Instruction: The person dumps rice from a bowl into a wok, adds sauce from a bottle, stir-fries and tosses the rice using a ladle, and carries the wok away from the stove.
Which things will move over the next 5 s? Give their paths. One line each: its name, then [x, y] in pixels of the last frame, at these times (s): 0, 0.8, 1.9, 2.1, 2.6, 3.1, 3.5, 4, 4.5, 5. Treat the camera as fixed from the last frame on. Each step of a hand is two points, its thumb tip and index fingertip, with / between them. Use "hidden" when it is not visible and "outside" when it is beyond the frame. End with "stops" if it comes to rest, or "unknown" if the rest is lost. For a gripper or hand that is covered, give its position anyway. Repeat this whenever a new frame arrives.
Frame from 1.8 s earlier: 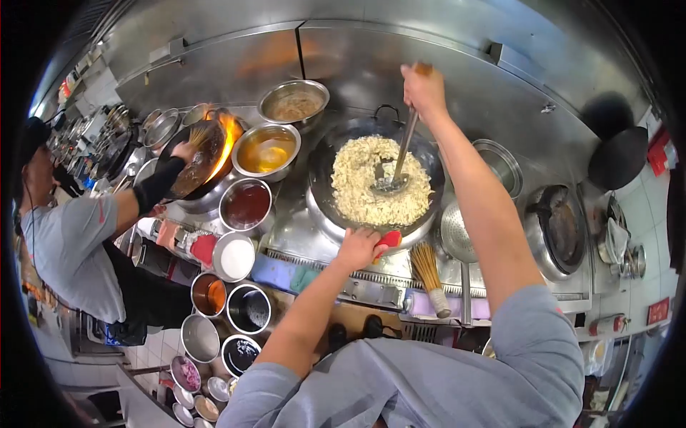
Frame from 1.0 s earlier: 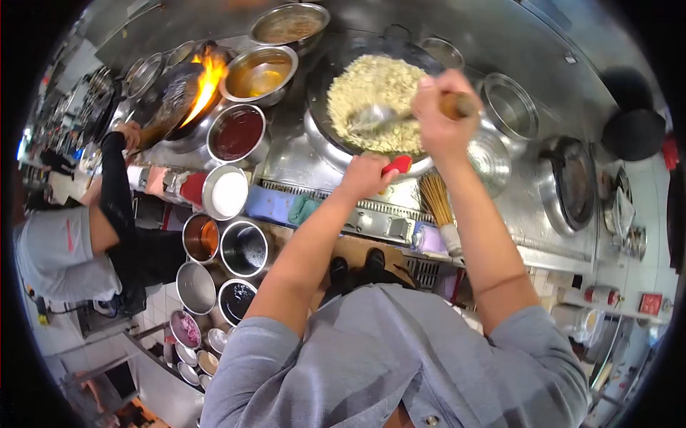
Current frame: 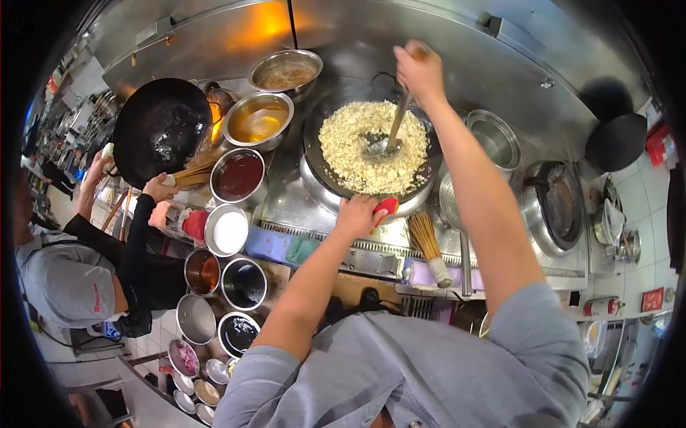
long steel ladle with wooden handle: [399, 116] [393, 85] [409, 160] [399, 194] [407, 175] [437, 222] [432, 200] [382, 161] [443, 169] [412, 172]
right hand: [396, 49]/[407, 62] [419, 25]/[426, 41] [424, 160]/[425, 172] [413, 275]/[409, 257] [417, 237]/[425, 212] [463, 255]/[453, 241] [455, 243]/[451, 225] [392, 200]/[395, 182] [472, 205]/[468, 187] [435, 214]/[433, 196]

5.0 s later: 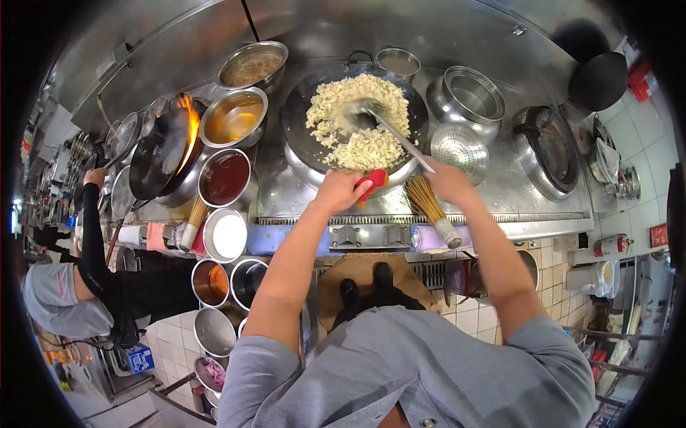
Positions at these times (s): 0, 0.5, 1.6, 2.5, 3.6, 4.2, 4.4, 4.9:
black wok with fried rice: [355, 122] [350, 127] [353, 138] [348, 118] [354, 129] [352, 132] [351, 150] [352, 125]
long steel ladle with wooden handle: [399, 137] [448, 200] [395, 157] [397, 176] [402, 160] [408, 175] [403, 149] [482, 134]
red and orange cloth: [372, 182] [390, 188] [389, 212] [369, 181] [393, 203] [392, 202] [396, 233] [380, 178]
left hand: [371, 184]/[359, 185] [388, 192]/[374, 195] [391, 222]/[377, 225] [368, 183]/[357, 182] [394, 210]/[382, 215] [398, 196]/[384, 202] [403, 234]/[389, 232] [378, 182]/[368, 178]
right hand: [431, 175]/[425, 157] [513, 278]/[499, 232] [431, 211]/[418, 184] [440, 212]/[436, 192] [442, 208]/[428, 181] [464, 215]/[446, 191] [450, 197]/[435, 172] [571, 233]/[550, 200]

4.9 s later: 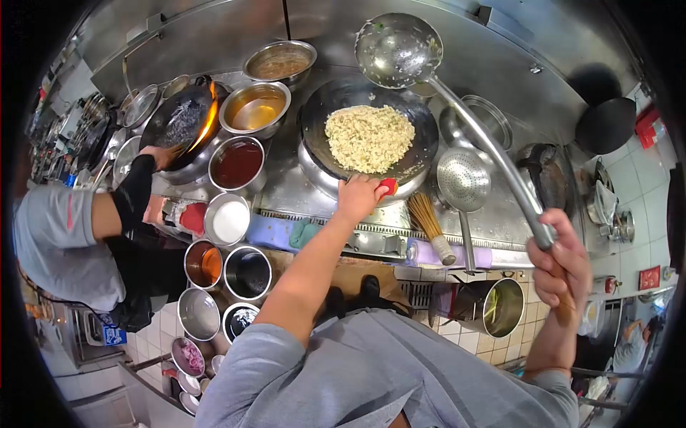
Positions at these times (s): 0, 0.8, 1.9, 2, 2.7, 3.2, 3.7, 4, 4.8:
black wok with fried rice: [369, 134] [363, 137] [380, 130] [379, 129] [373, 129] [368, 156] [368, 152] [368, 146] [370, 126]
long steel ladle with wooden handle: [491, 152] [422, 137] [376, 160] [399, 179] [429, 188] [406, 167] [439, 205] [409, 169] [402, 101]
red and orange cloth: [387, 187] [384, 188] [379, 189] [383, 186] [390, 184] [396, 230] [404, 205] [398, 231] [388, 187]
left hand: [386, 190]/[376, 186] [383, 187]/[373, 187] [384, 192]/[372, 189] [384, 192]/[370, 190] [392, 187]/[379, 191] [396, 240]/[382, 243] [410, 189]/[391, 193] [404, 217]/[389, 215] [387, 197]/[373, 194]
right hand: [561, 243]/[545, 215] [466, 163]/[458, 149] [408, 208]/[402, 185] [439, 225]/[435, 201] [463, 256]/[459, 225] [436, 221]/[428, 197] [486, 248]/[469, 223] [432, 210]/[428, 191] [419, 47]/[420, 62]

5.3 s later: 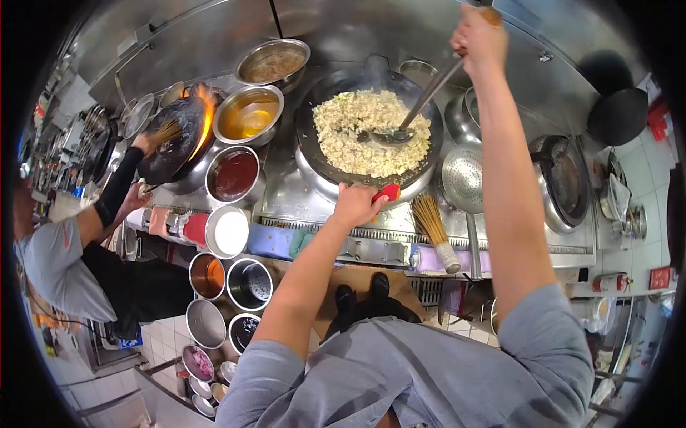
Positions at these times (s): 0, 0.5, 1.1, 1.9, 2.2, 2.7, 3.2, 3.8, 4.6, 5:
black wok with fried rice: [370, 127] [367, 182] [365, 151] [360, 149] [356, 167] [358, 160] [369, 149] [366, 184] [367, 153] [368, 148]
long steel ladle with wooden handle: [429, 94] [420, 133] [394, 148] [397, 163] [436, 187] [437, 174] [411, 167] [422, 170] [396, 162] [398, 160]
red and orange cloth: [387, 194] [407, 246] [394, 225] [404, 222] [410, 247] [411, 226] [411, 213] [399, 266] [403, 227] [402, 213]
left hand: [385, 199]/[371, 202] [413, 226]/[390, 226] [398, 230]/[382, 232] [405, 215]/[389, 220] [417, 229]/[392, 232] [416, 212]/[394, 214] [414, 212]/[395, 214] [404, 265]/[386, 266] [407, 236]/[390, 240] [407, 217]/[387, 221]
right hand: [459, 7]/[469, 23] outside/[466, 14] [447, 65]/[450, 82] [467, 84]/[472, 103] [532, 70]/[538, 101] [530, 81]/[534, 109] [475, 87]/[484, 109] [495, 113]/[498, 132] [471, 111]/[473, 126] [461, 110]/[466, 124]

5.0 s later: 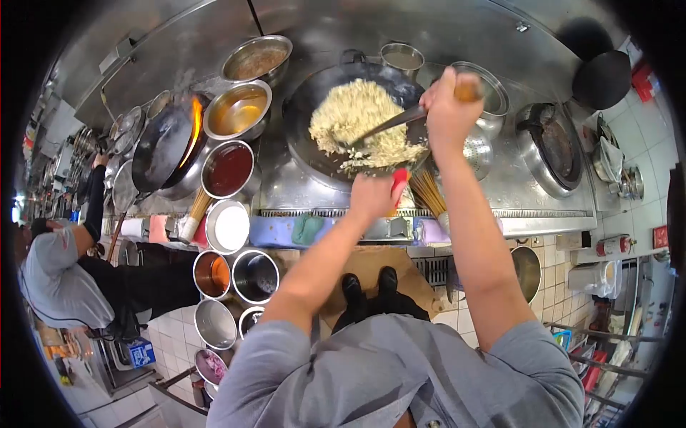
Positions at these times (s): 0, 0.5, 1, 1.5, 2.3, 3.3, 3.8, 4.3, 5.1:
black wok with fried rice: [359, 123] [359, 122] [344, 125] [344, 111] [378, 103] [377, 103] [365, 106] [360, 108] [353, 122]
long steel ladle with wooden handle: [391, 122] [396, 115] [386, 77] [375, 80] [386, 144] [372, 114] [398, 147] [414, 161] [428, 195]
red and orange cloth: [400, 183] [398, 203] [405, 207] [390, 167] [379, 170] [381, 171] [380, 172] [385, 166] [388, 187]
left hand: [406, 186]/[387, 193] [404, 213]/[387, 218] [411, 216]/[394, 223] [391, 173]/[379, 170] [379, 178]/[369, 174] [384, 173]/[367, 180] [379, 173]/[366, 176] [385, 170]/[373, 177] [395, 191]/[378, 198]
right hand: [444, 69]/[450, 82] [455, 76]/[462, 91] [445, 6]/[452, 20] [394, 6]/[402, 17] [402, 166]/[395, 169] [421, 135]/[407, 119] [424, 185]/[424, 177] [452, 221]/[447, 188] [480, 251]/[465, 211]

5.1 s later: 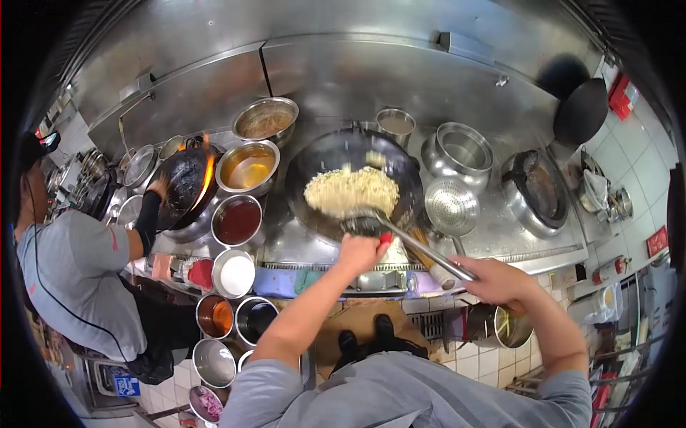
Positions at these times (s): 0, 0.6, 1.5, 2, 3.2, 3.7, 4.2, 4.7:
long steel ladle with wooden handle: [418, 245] [413, 239] [381, 183] [439, 241] [400, 186] [432, 177] [412, 154] [400, 208]
red and orange cloth: [384, 242] [380, 241] [371, 231] [392, 239] [395, 270] [387, 274] [373, 284] [373, 284]
green cloth: [307, 280] [307, 280] [307, 280] [307, 280] [307, 280] [307, 280] [312, 277] [346, 325]
left hand: [389, 245]/[374, 252] [384, 237]/[371, 240] [371, 233]/[361, 234] [395, 242]/[378, 247] [400, 269]/[388, 268] [387, 277]/[385, 271] [318, 290]/[299, 270] [346, 320]/[341, 316]
right hand: [465, 288]/[451, 256] [443, 279]/[440, 257] [401, 210]/[404, 211] [493, 292]/[481, 259] [439, 224]/[425, 201] [492, 236]/[479, 213] [456, 161]/[447, 150] [419, 244]/[413, 243]

